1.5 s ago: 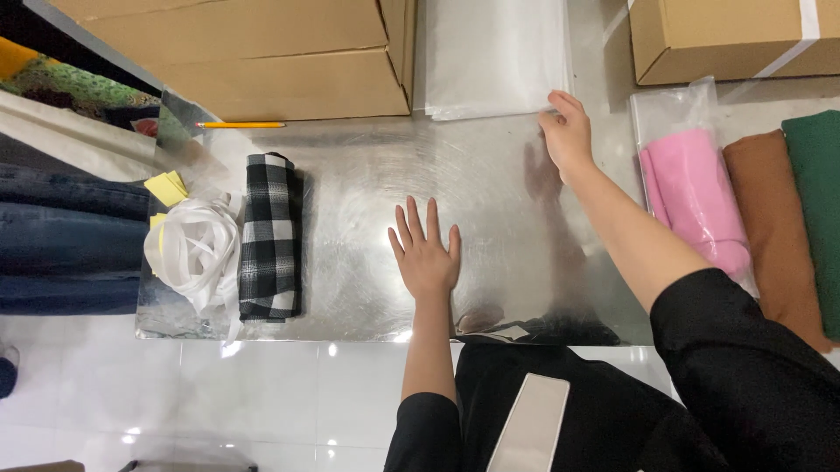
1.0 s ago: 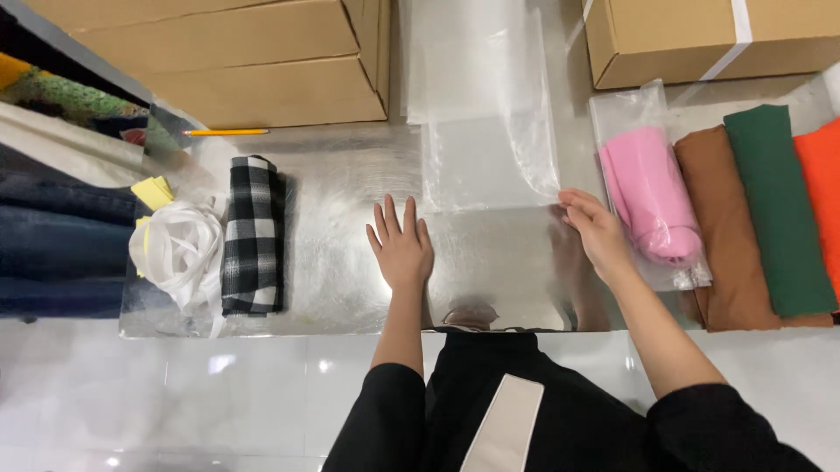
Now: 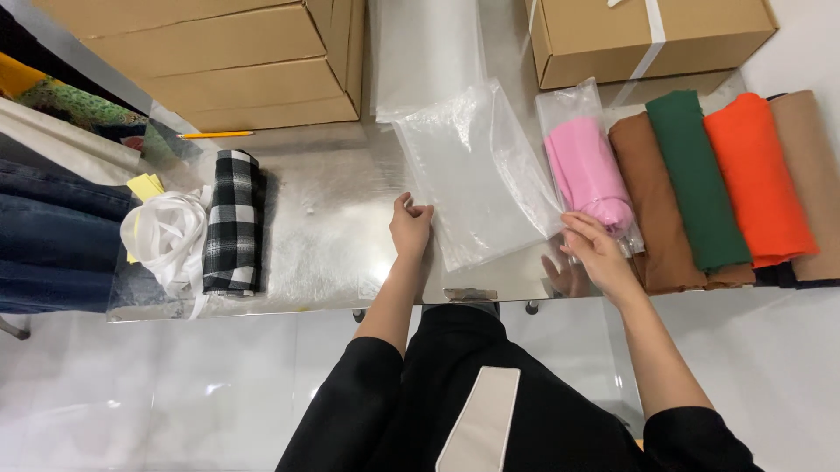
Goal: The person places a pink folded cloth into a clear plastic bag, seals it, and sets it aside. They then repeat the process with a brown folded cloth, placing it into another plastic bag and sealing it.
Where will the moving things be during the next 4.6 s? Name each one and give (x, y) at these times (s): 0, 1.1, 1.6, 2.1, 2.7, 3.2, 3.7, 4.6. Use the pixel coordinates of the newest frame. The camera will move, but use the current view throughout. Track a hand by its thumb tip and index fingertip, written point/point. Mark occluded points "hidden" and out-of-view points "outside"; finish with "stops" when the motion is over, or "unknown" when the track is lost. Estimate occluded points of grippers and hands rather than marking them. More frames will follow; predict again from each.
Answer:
clear plastic zip bag: (478, 173) (454, 159) (443, 149) (448, 171) (444, 173) (445, 172) (446, 167) (454, 169)
left hand: (431, 209)/(408, 197) (511, 108)/(514, 113) (426, 183)/(415, 155) (426, 225)/(422, 209) (532, 259)/(528, 257) (535, 255)/(527, 253) (452, 263)/(447, 260) (425, 264)/(420, 256)
right hand: (570, 236)/(564, 216) (521, 242)/(537, 206) (516, 253)/(511, 226) (548, 242)/(547, 216) (551, 257)/(545, 235) (539, 250)/(538, 250) (550, 240)/(550, 239) (566, 232)/(559, 230)

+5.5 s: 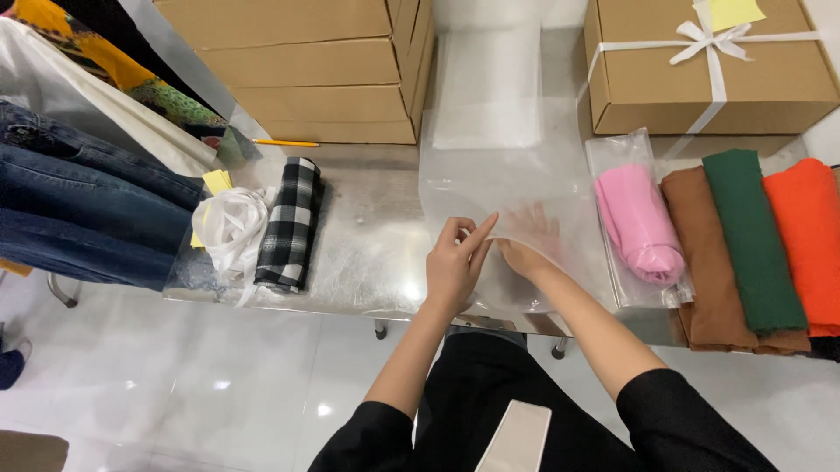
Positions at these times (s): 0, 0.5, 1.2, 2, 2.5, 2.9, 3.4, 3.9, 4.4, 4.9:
clear plastic zip bag: (505, 177) (528, 158) (517, 162) (517, 156) (512, 161) (512, 161) (512, 161) (512, 161) (516, 161) (520, 157)
tan rolled cloth: outside outside outside outside outside (668, 270) (583, 235) (664, 260) (646, 280) (572, 301)
left hand: (489, 240)/(495, 216) (487, 238)/(504, 223) (487, 252)/(492, 219) (490, 248)/(492, 231) (657, 249)/(663, 234) (588, 228)/(578, 226) (520, 235)/(524, 243) (538, 279)/(523, 257) (472, 244)/(473, 237) (465, 230)/(486, 199)
right hand: (493, 234)/(508, 214) (497, 188)/(505, 131) (768, 292)/(766, 273) outside outside (630, 298)/(636, 259) (615, 253)/(577, 244) (636, 256)/(637, 248) (611, 277)/(622, 268) (548, 290)/(548, 269)

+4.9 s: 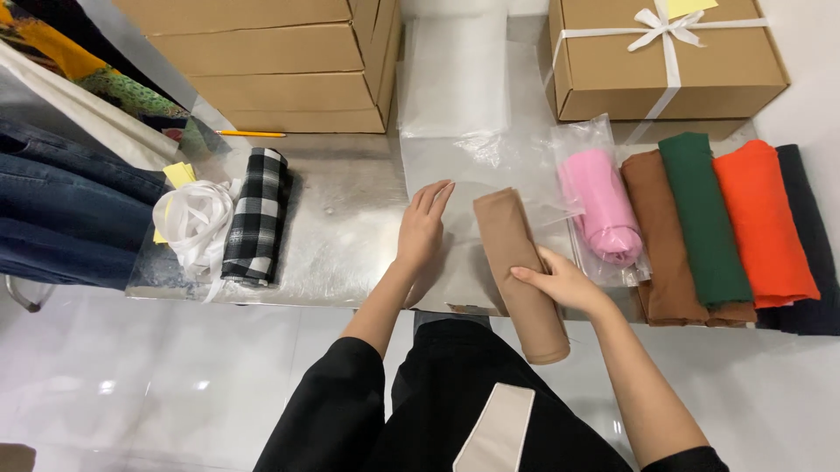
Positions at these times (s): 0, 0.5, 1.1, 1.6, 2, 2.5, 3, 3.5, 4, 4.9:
clear plastic zip bag: (483, 142) (474, 158) (475, 187) (482, 189) (482, 192) (471, 193) (465, 190) (459, 205) stops
tan rolled cloth: (521, 274) (508, 241) (489, 210) (491, 214) (491, 213) (465, 192) (462, 190) (459, 209) (459, 204) (441, 168)
left hand: (432, 215)/(452, 184) (429, 259)/(448, 226) (408, 259)/(415, 257) (420, 260)/(426, 271) (435, 270)/(432, 284) (427, 284)/(422, 297) (440, 264)/(424, 262) (414, 282)/(402, 274) (414, 270)/(399, 263) (417, 283)/(402, 273)
right hand: (511, 271)/(512, 251) (515, 222)/(535, 204) (487, 217)/(498, 194) (489, 249)/(494, 217) (471, 254)/(472, 220) (446, 230)/(447, 198) (445, 235)/(447, 203) (446, 249)/(447, 222) (442, 249)/(444, 222) (439, 209)/(431, 187)

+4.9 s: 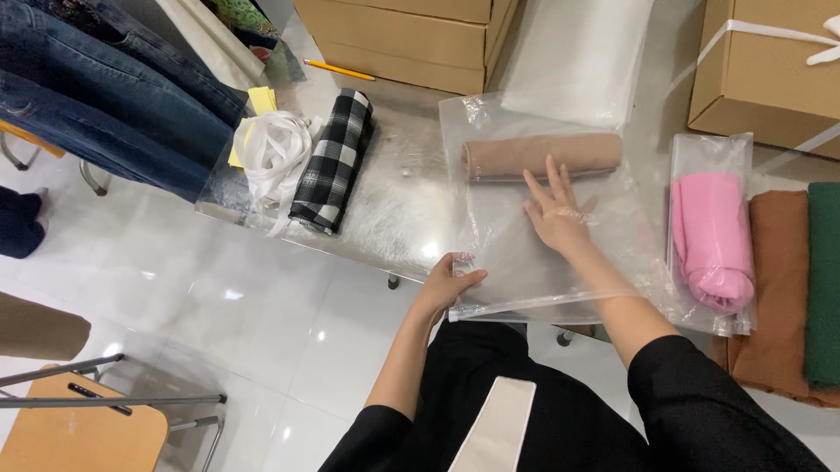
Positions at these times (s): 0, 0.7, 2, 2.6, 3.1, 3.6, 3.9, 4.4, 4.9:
clear plastic zip bag: (551, 210) (555, 225) (558, 230) (555, 232) (560, 230) stops
tan rolled cloth: (542, 157) (559, 175) (564, 151) (568, 132) (569, 139) stops
left hand: (487, 276)/(470, 259) (475, 271)/(465, 263) (483, 271)/(472, 272) (486, 273)/(473, 274) (485, 270)/(474, 270) (466, 234)/(470, 254) (475, 247)/(472, 256) (460, 232)/(447, 216) (522, 172)/(515, 139)
right hand: (527, 201)/(524, 174) (573, 239)/(602, 203) (534, 194)/(536, 173) (533, 174)/(536, 153) (577, 255)/(601, 233) (572, 293)/(588, 260) (606, 365)/(582, 335) (641, 215)/(625, 202) (580, 166)/(593, 140)

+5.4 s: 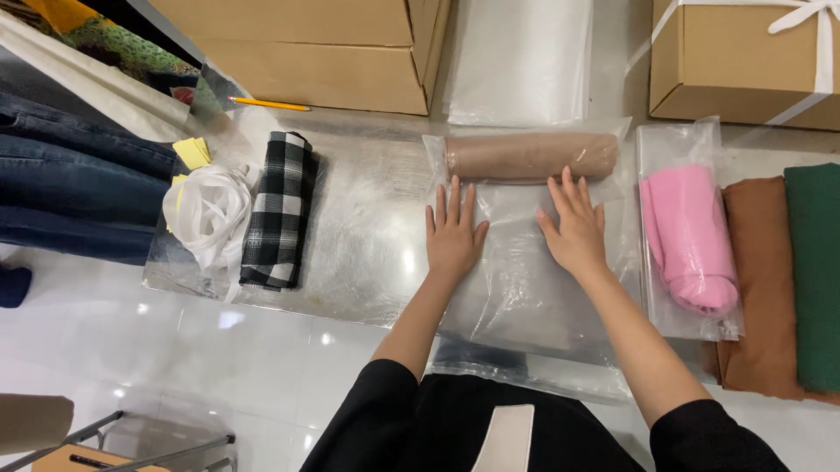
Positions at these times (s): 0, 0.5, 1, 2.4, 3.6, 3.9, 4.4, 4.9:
left hand: (488, 224)/(471, 188) (487, 212)/(467, 180) (484, 207)/(461, 179) (447, 247)/(428, 217) (416, 339)/(418, 333) (423, 324)/(426, 314) (446, 311)/(443, 310) (440, 305)/(441, 307)
right hand: (541, 211)/(550, 180) (535, 205)/(548, 175) (485, 222)/(484, 197) (595, 296)/(608, 267) (441, 338)/(433, 329) (447, 328)/(446, 324) (450, 313)/(451, 310) (454, 310)/(456, 316)

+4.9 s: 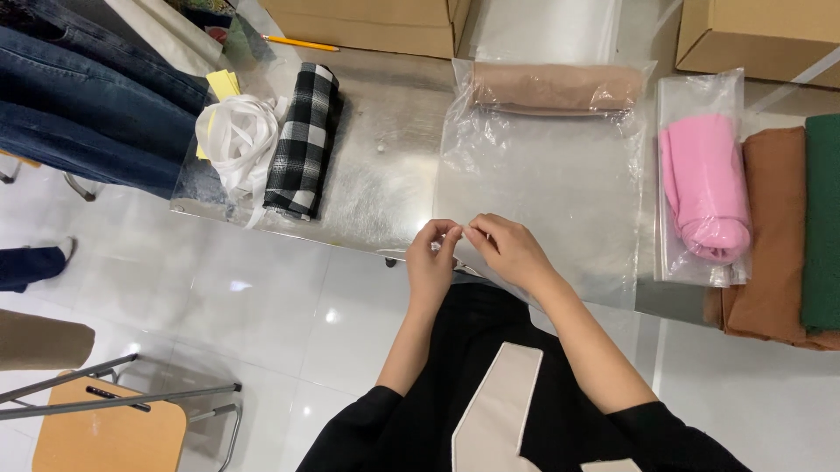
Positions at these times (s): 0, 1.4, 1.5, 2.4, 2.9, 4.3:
clear plastic zip bag: (541, 181) (543, 165) (545, 167) (530, 200) (529, 201) (537, 196)
tan rolled cloth: (556, 89) (556, 89) (556, 89) (553, 96) (550, 96) (545, 146)
left hand: (457, 228)/(458, 231) (417, 205)/(426, 209) (391, 203)/(412, 218) (437, 180)/(431, 181) (430, 173)/(427, 178) (412, 219)/(411, 231)
right hand: (470, 231)/(472, 239) (650, 264)/(647, 264) (660, 257)/(646, 282) (622, 204)/(628, 203) (624, 203)/(624, 204) (653, 236)/(639, 252)

